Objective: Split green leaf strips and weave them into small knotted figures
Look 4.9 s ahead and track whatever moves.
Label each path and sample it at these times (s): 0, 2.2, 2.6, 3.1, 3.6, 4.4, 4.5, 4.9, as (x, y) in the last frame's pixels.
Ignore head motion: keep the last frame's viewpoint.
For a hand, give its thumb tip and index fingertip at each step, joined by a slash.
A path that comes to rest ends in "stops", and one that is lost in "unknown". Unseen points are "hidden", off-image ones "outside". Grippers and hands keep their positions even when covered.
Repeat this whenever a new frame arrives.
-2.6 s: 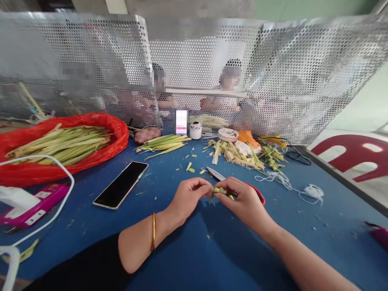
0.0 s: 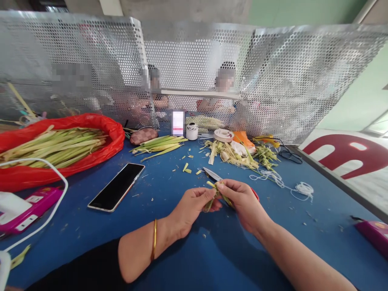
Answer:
small woven leaf figure: (214, 192) (261, 146) hidden hidden hidden hidden hidden hidden
red and yellow scissors: (218, 179) (218, 179) (218, 179) (227, 180) (237, 183) (259, 176) (260, 174) (263, 173)
left hand: (219, 189)/(222, 198) (218, 205)/(220, 205) (220, 206)/(220, 206) (220, 205)/(221, 205) (207, 184)/(208, 188) (222, 157)/(209, 150) (222, 151)/(212, 148) (196, 150)/(188, 149)
right hand: (218, 183)/(217, 193) (259, 151)/(259, 148) (262, 158)/(263, 156) (241, 198)/(232, 186) (239, 194)/(231, 174) (242, 175)/(239, 171) (243, 174)/(240, 170) (245, 175)/(242, 170)

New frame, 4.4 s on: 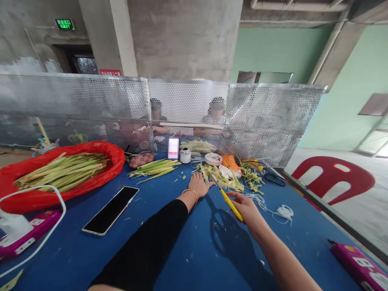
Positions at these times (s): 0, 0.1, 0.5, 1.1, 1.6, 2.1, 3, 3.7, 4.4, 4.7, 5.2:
red and yellow scissors: (227, 200) (228, 199) (228, 198) (231, 198) (225, 201) (222, 202) (219, 203) (218, 204) (215, 207) (215, 207) (207, 220)
left hand: (211, 181)/(201, 174) (211, 175)/(203, 172) (188, 174)/(182, 173) (191, 161)/(192, 164) (173, 169)/(193, 184) (194, 204)/(192, 204) (189, 226)/(189, 207) (195, 228)/(193, 208) (194, 225)/(193, 209) (195, 220)/(194, 206) (178, 201)/(177, 209)
right hand: (224, 199)/(225, 195) (225, 198)/(225, 194) (227, 199)/(227, 194) (229, 198)/(228, 194) (226, 202)/(225, 198) (223, 205)/(225, 200) (221, 207)/(224, 200) (221, 209)/(223, 201) (219, 211)/(221, 202) (218, 211)/(220, 203) (214, 225)/(206, 216)

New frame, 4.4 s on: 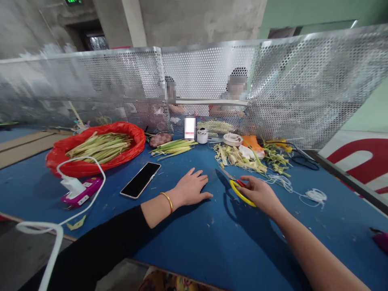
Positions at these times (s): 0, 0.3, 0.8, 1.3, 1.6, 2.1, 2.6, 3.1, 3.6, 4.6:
red and yellow scissors: (234, 183) (234, 183) (225, 194) (227, 190) (233, 187) (229, 186) (229, 193) (249, 181) (229, 179) (229, 179)
left hand: (213, 197)/(211, 184) (214, 193)/(211, 181) (197, 175)/(196, 182) (193, 167)/(181, 186) (190, 166)/(190, 185) (191, 165)/(187, 185) (190, 165)/(187, 171) (173, 157)/(189, 162) (187, 165)/(208, 171) (176, 146)/(173, 142)
right hand: (237, 187)/(239, 180) (237, 187)/(238, 180) (233, 199)/(224, 191) (237, 197)/(229, 189) (242, 196)/(237, 187) (238, 195)/(231, 187) (239, 200)/(230, 191) (258, 184)/(258, 178) (188, 203)/(185, 174) (215, 184)/(213, 179)

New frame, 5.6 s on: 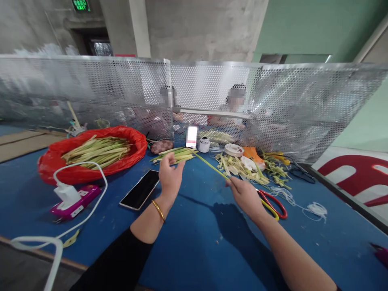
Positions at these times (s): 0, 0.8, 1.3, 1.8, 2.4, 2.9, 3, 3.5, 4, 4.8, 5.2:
narrow green leaf strip: (213, 168) (204, 182) (204, 180) (197, 177) (209, 185) (212, 187) (212, 187) (214, 186) (210, 183) (205, 183) (212, 185)
left hand: (186, 162)/(183, 156) (211, 180)/(212, 185) (214, 183)/(208, 186) (199, 171)/(194, 176) (216, 185)/(211, 190) (210, 184)/(212, 188) (209, 186)/(212, 189) (210, 191)/(212, 194) (211, 189)/(210, 194) (202, 173)/(200, 181) (192, 169)/(193, 174)
right hand: (227, 181)/(227, 189) (227, 181)/(225, 180) (211, 193)/(213, 202) (230, 185)/(228, 183) (217, 189)/(217, 192) (212, 196)/(219, 202) (213, 195)/(219, 202) (218, 194)/(216, 193) (216, 189)/(219, 195) (216, 189)/(217, 200) (226, 189)/(227, 200)

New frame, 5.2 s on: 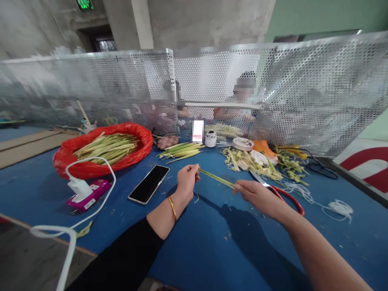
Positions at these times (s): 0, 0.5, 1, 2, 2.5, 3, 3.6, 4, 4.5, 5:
narrow green leaf strip: (219, 179) (234, 179) (233, 181) (246, 182) (242, 181) (268, 190) stops
wide green corn husk: hidden hidden hidden (183, 136) (173, 122) (201, 135) (231, 177) (193, 157) (229, 175) (193, 158)
pale yellow-green corn husk: hidden hidden hidden (188, 140) (178, 124) (210, 139) (245, 166) (268, 168) (248, 154) (203, 146)
right hand: (235, 184)/(236, 195) (249, 187)/(245, 195) (245, 191)/(243, 197) (246, 189)/(245, 193) (246, 189)/(245, 194) (235, 180)/(236, 182) (243, 169)/(242, 171) (268, 160)/(268, 163) (251, 165)/(245, 168) (244, 190)/(240, 190)

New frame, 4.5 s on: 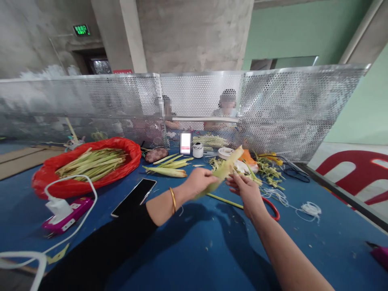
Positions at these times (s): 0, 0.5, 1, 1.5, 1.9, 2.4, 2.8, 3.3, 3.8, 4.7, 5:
wide green corn husk: (210, 186) (177, 171) (202, 210) (200, 204) (212, 188) (200, 178) (205, 186) (205, 184) (207, 179) (205, 207) (206, 209)
pale yellow-green corn husk: (229, 164) (189, 159) (168, 172) stops
crumpled white tissue: (242, 167) (242, 167) (242, 167) (242, 167) (242, 167) (242, 167) (238, 165) (243, 153) (198, 194) (209, 200) (216, 191)
left hand: (217, 179)/(216, 183) (188, 163)/(186, 164) (214, 196)/(209, 197) (208, 194)/(203, 191) (205, 194)/(203, 190) (205, 190)/(206, 193) (205, 199)/(207, 200) (205, 198)/(207, 199) (198, 187)/(200, 189) (207, 219)/(209, 216) (196, 223)/(201, 220)
right hand: (230, 175)/(226, 178) (227, 199)/(224, 200) (212, 188)/(215, 190) (210, 188)/(212, 192) (226, 179)/(224, 181) (203, 203)/(199, 201) (239, 169)/(239, 167) (243, 158)/(242, 156) (202, 197)/(198, 202) (215, 200)/(212, 202) (222, 191)/(221, 194)

